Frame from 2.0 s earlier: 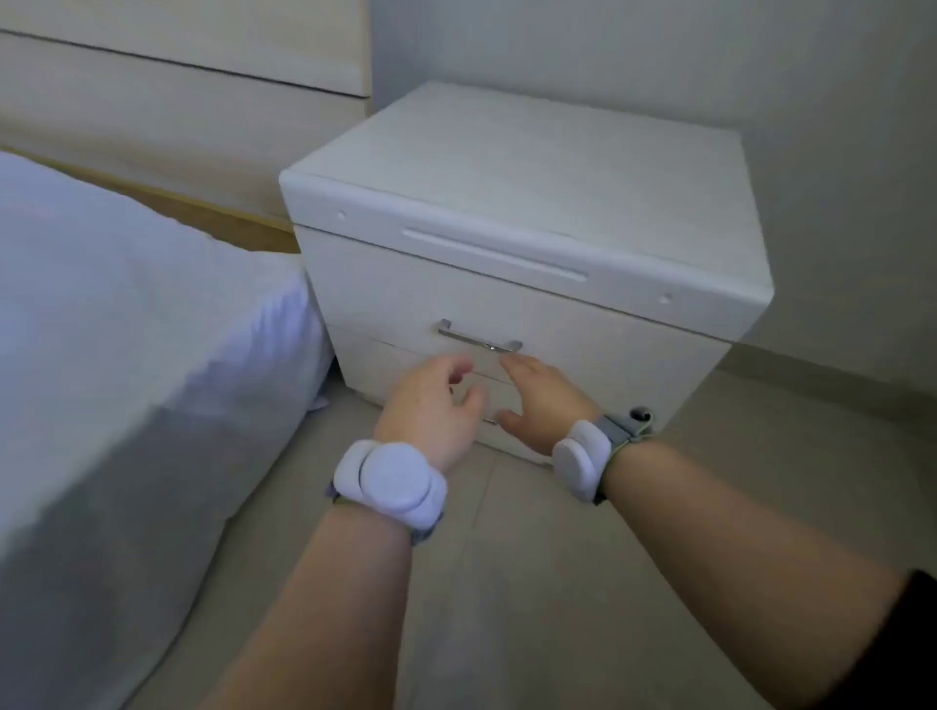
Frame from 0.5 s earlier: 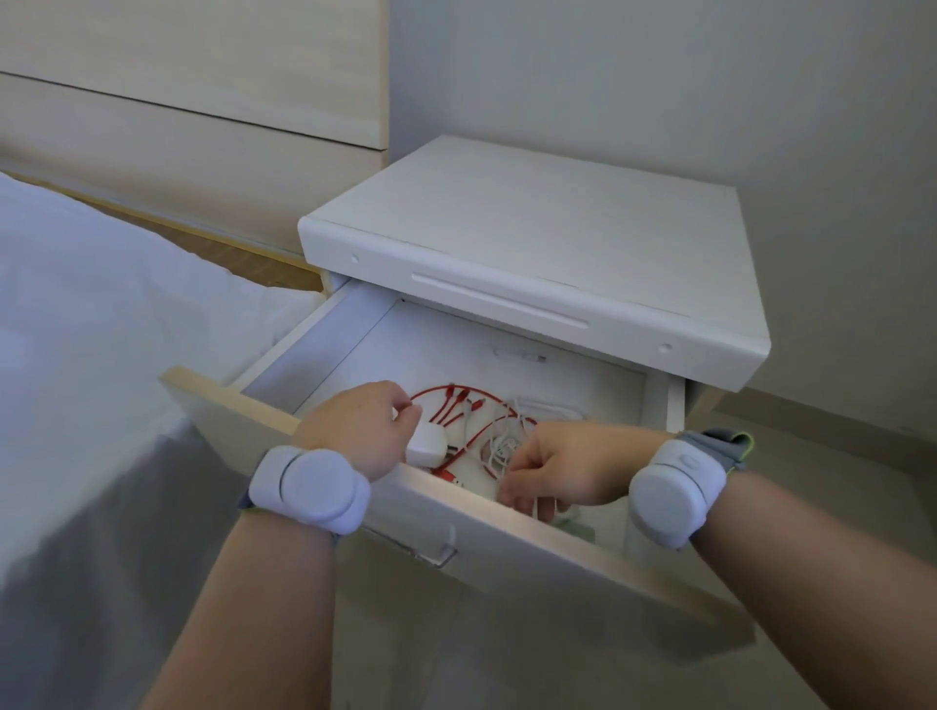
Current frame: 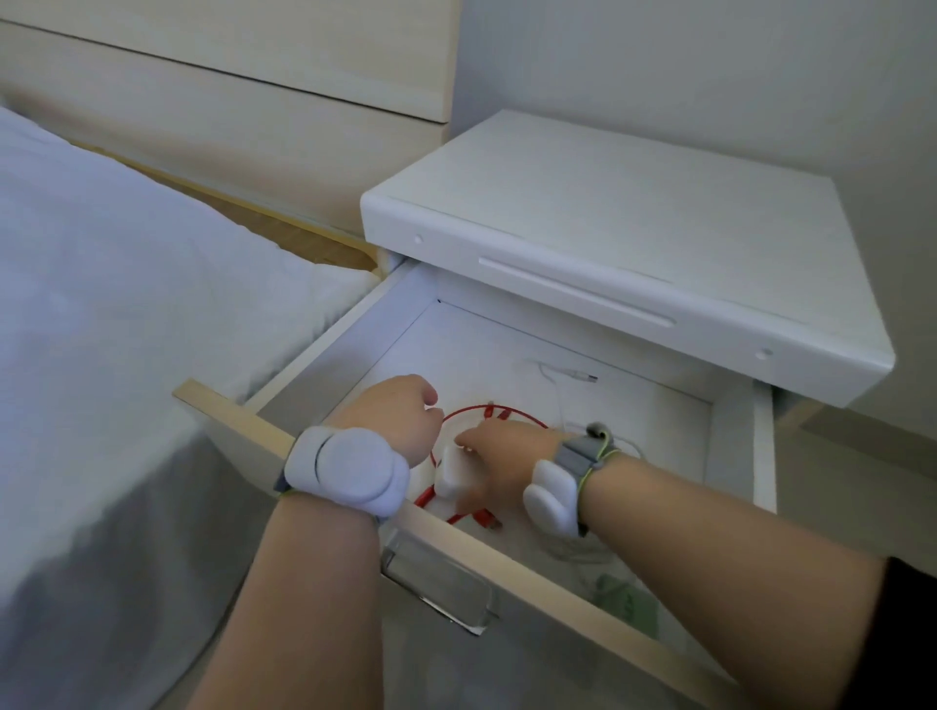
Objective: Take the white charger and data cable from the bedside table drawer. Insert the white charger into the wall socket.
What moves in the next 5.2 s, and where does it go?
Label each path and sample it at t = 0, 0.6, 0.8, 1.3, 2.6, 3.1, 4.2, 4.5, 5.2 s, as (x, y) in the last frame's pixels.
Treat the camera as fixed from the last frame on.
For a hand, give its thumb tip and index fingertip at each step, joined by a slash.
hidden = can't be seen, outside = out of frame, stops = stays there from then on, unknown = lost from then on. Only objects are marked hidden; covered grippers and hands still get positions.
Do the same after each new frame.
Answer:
white charger: (457, 471) (509, 380) (523, 374) (543, 387) (778, 402) outside outside outside outside
white data cable: (586, 527) (586, 527) (586, 527) (600, 520) outside outside outside outside outside
left hand: (431, 402)/(434, 389) (525, 383)/(518, 400) (541, 373)/(519, 380) (553, 388)/(534, 405) (784, 385)/(785, 393) outside outside outside outside
right hand: (454, 505)/(464, 458) (521, 426)/(522, 362) (601, 501)/(603, 434) (610, 468)/(626, 485) outside outside outside outside outside

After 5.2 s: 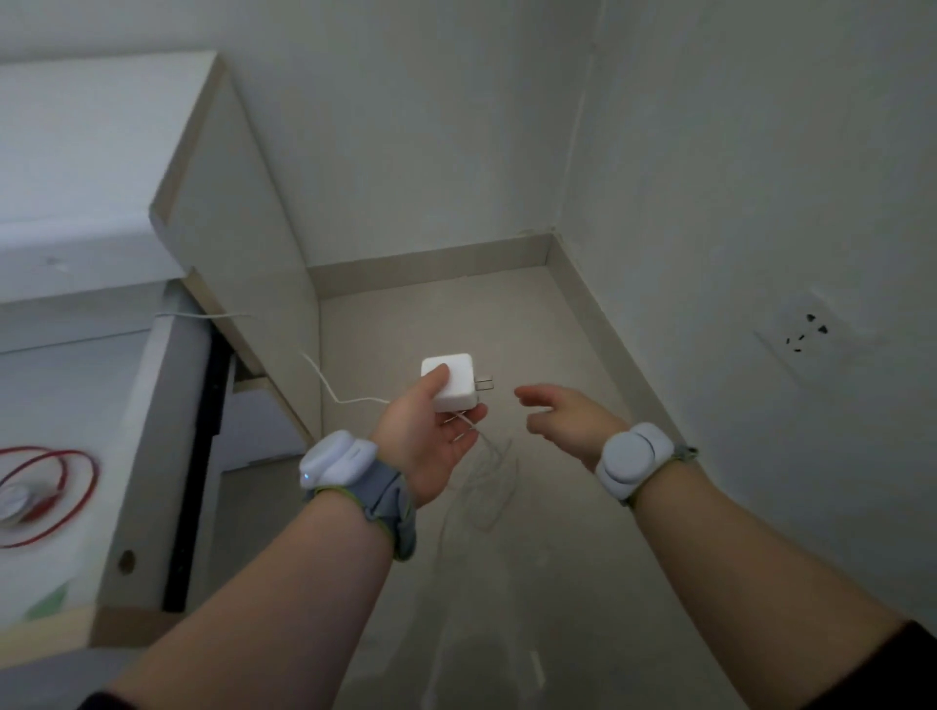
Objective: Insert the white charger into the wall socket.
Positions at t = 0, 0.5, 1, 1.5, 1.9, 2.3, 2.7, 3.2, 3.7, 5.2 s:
white charger: (449, 381) (335, 353) (401, 312) (472, 384) (522, 496) (518, 497) (511, 467) (437, 384) (434, 387) (489, 373)
white data cable: (483, 476) (490, 467) (508, 497) (517, 524) (526, 568) (530, 567) (528, 539) (523, 534) (517, 533) (525, 534)
left hand: (452, 372)/(466, 379) (329, 342)/(334, 346) (390, 303)/(402, 311) (470, 381)/(481, 383) (528, 491)/(532, 489) (527, 490)/(526, 491) (519, 460)/(518, 460) (443, 381)/(440, 379) (439, 376)/(448, 378) (512, 375)/(486, 365)
right hand: (527, 426)/(516, 395) (527, 441)/(523, 464) (535, 427)/(520, 410) (538, 429)/(518, 428) (517, 365)/(493, 380) (509, 367)/(500, 385) (529, 353)/(519, 353) (526, 370)/(513, 365) (473, 398)/(470, 400) (474, 412)/(487, 355)

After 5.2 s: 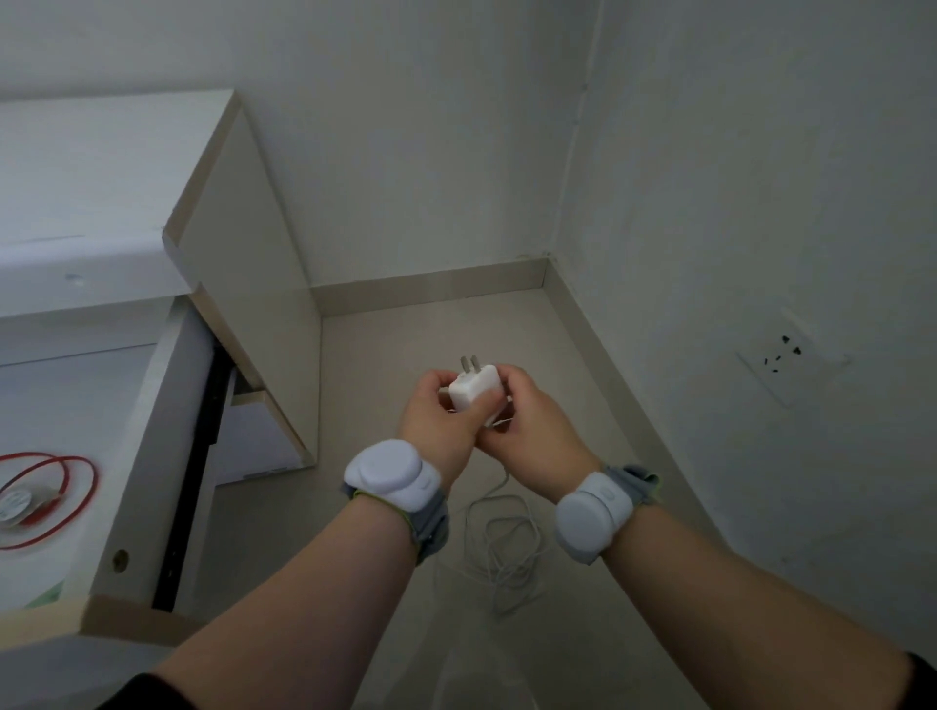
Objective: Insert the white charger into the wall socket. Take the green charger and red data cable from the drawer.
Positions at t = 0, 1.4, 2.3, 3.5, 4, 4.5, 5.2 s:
white charger: (477, 389) (685, 355) (770, 349) stops
white data cable: (505, 545) (578, 549) (634, 553) (535, 529) (549, 505) (577, 488) (638, 469)
left hand: (496, 389)/(471, 380) (631, 399)/(633, 385) (716, 356)/(731, 377) (484, 525)/(474, 519) (512, 529)/(499, 538) (517, 532)/(511, 519) (536, 513)/(527, 518)
right hand: (458, 424)/(472, 370) (665, 352)/(661, 359) (760, 331)/(741, 343) (526, 540)/(539, 562) (569, 487)/(571, 474) (544, 553)/(539, 508) (571, 526)/(559, 513)

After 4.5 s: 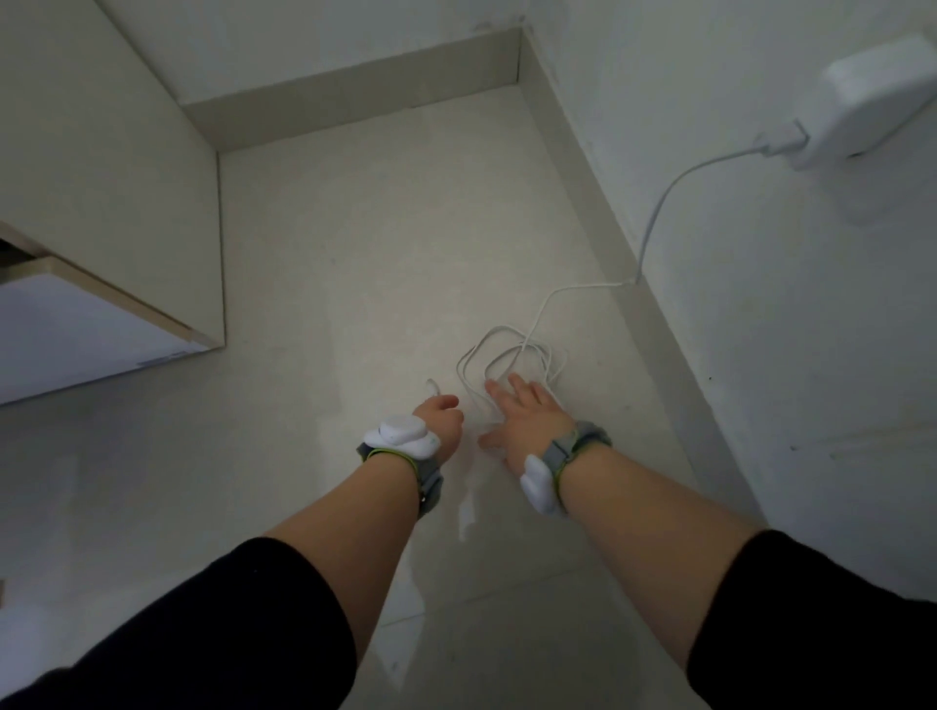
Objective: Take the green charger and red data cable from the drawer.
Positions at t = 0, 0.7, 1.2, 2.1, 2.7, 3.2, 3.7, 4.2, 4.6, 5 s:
white data cable: (508, 369) (596, 341) (596, 341) hidden hidden hidden hidden hidden hidden hidden
left hand: (453, 416)/(453, 399) (470, 396)/(466, 400) (250, 302)/(280, 286) outside outside outside outside outside outside outside
right hand: (487, 437)/(488, 384) (519, 407)/(510, 391) (328, 334)/(319, 325) outside outside outside outside outside outside outside

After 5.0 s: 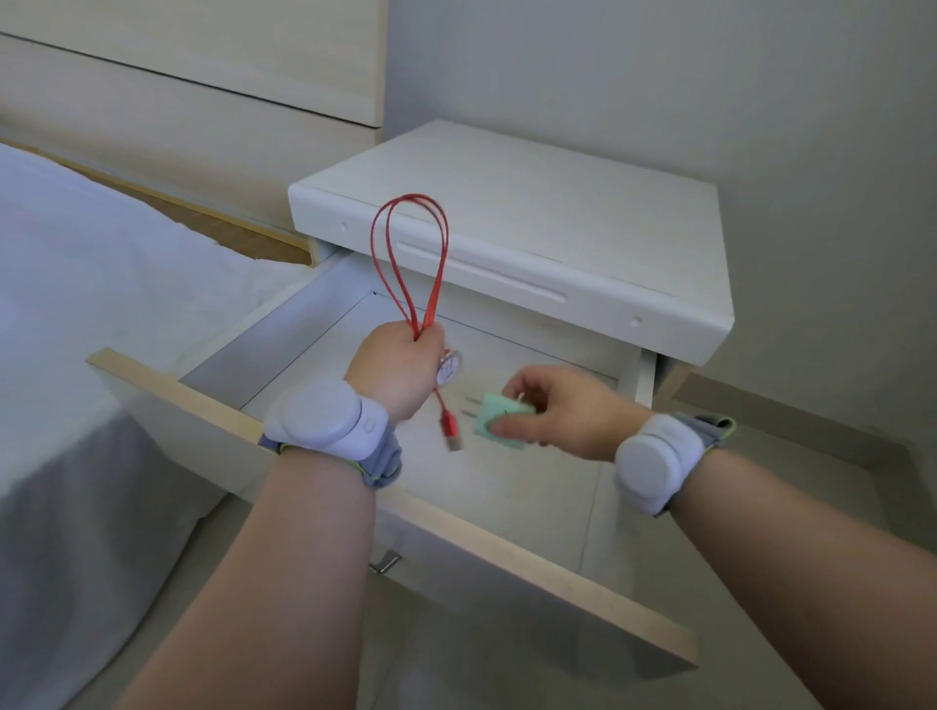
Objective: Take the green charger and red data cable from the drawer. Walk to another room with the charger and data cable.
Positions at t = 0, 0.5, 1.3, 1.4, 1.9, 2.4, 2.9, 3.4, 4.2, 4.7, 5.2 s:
white drawer with metal handle: (410, 486) (410, 486) (410, 486) (410, 486) (455, 396) (487, 376) (502, 353) (449, 356) stops
red retractable data cable: (420, 315) (455, 341) (403, 305) (407, 305) (395, 282) (453, 343) (484, 358) (524, 399) (519, 184) hidden hidden
green charger: (502, 419) (492, 332) (376, 252) (382, 243) (353, 210) (449, 293) (479, 312) (544, 351) (704, 104) hidden hidden
left hand: (434, 320)/(431, 363) (468, 276)/(484, 298) (317, 220)/(366, 233) (320, 208)/(368, 222) (279, 177)/(346, 191) (400, 251)/(427, 270) (441, 276)/(461, 297) (514, 317)/(522, 328) (551, 61)/(578, 162) unknown
right hand: (485, 426)/(502, 409) (476, 329)/(475, 319) (465, 520)/(466, 474) (480, 490)/(483, 460) (542, 378)/(563, 366) (575, 341)/(591, 267) (596, 324)/(597, 281) (527, 349)/(526, 318) (646, 98)/(618, 53) unknown

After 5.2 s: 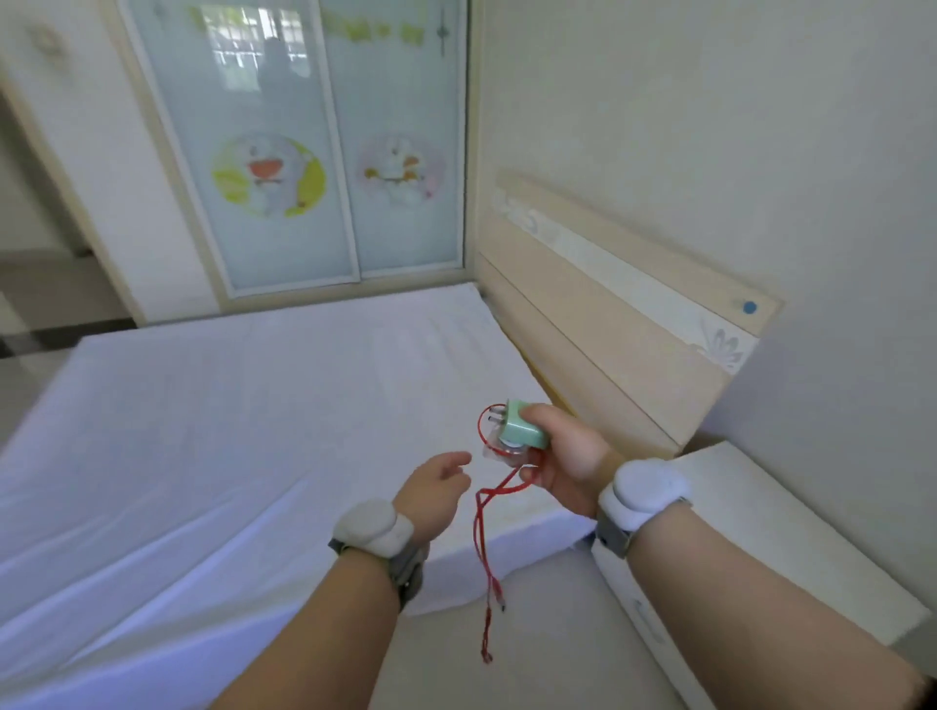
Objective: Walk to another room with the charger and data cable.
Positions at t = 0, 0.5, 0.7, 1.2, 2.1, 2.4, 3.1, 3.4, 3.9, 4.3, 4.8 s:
red retractable data cable: (501, 476) (34, 478) outside outside outside outside outside outside outside outside outside
green charger: (523, 426) (31, 432) outside outside outside outside outside outside outside outside outside
left hand: (467, 476)/(469, 455) outside/(20, 443) outside outside outside outside outside outside outside outside outside
right hand: (520, 414)/(499, 416) (15, 417)/(21, 430) outside outside outside outside outside outside outside outside outside

